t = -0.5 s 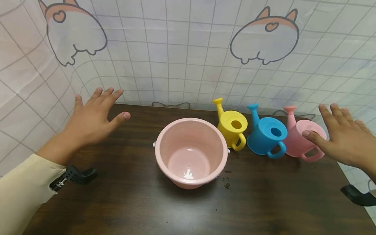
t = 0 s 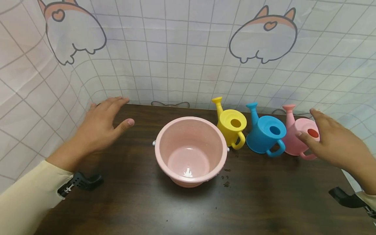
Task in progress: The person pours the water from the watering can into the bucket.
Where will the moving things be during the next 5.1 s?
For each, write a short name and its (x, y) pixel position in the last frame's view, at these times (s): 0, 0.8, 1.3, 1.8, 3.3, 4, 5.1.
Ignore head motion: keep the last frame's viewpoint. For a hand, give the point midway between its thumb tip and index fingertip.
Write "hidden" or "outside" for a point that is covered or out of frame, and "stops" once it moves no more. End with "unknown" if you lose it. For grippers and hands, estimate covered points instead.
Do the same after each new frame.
left hand: (134, 110) (142, 122) (149, 128) (156, 134) (164, 141) stops
right hand: (299, 122) (284, 128) (277, 131) (270, 132) (245, 136) (240, 137) (238, 137)

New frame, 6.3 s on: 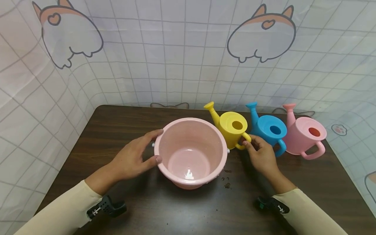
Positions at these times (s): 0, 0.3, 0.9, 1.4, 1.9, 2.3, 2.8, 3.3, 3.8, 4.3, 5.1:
yellow watering can: (232, 129) (232, 129) (233, 129) (235, 129) (241, 124) (248, 123) (257, 129) (263, 136) (259, 142) (255, 144) (254, 145)
right hand: (242, 138) (241, 138) (242, 137) (247, 135) (254, 130) (264, 129) (275, 134) (285, 140) (281, 144) stops

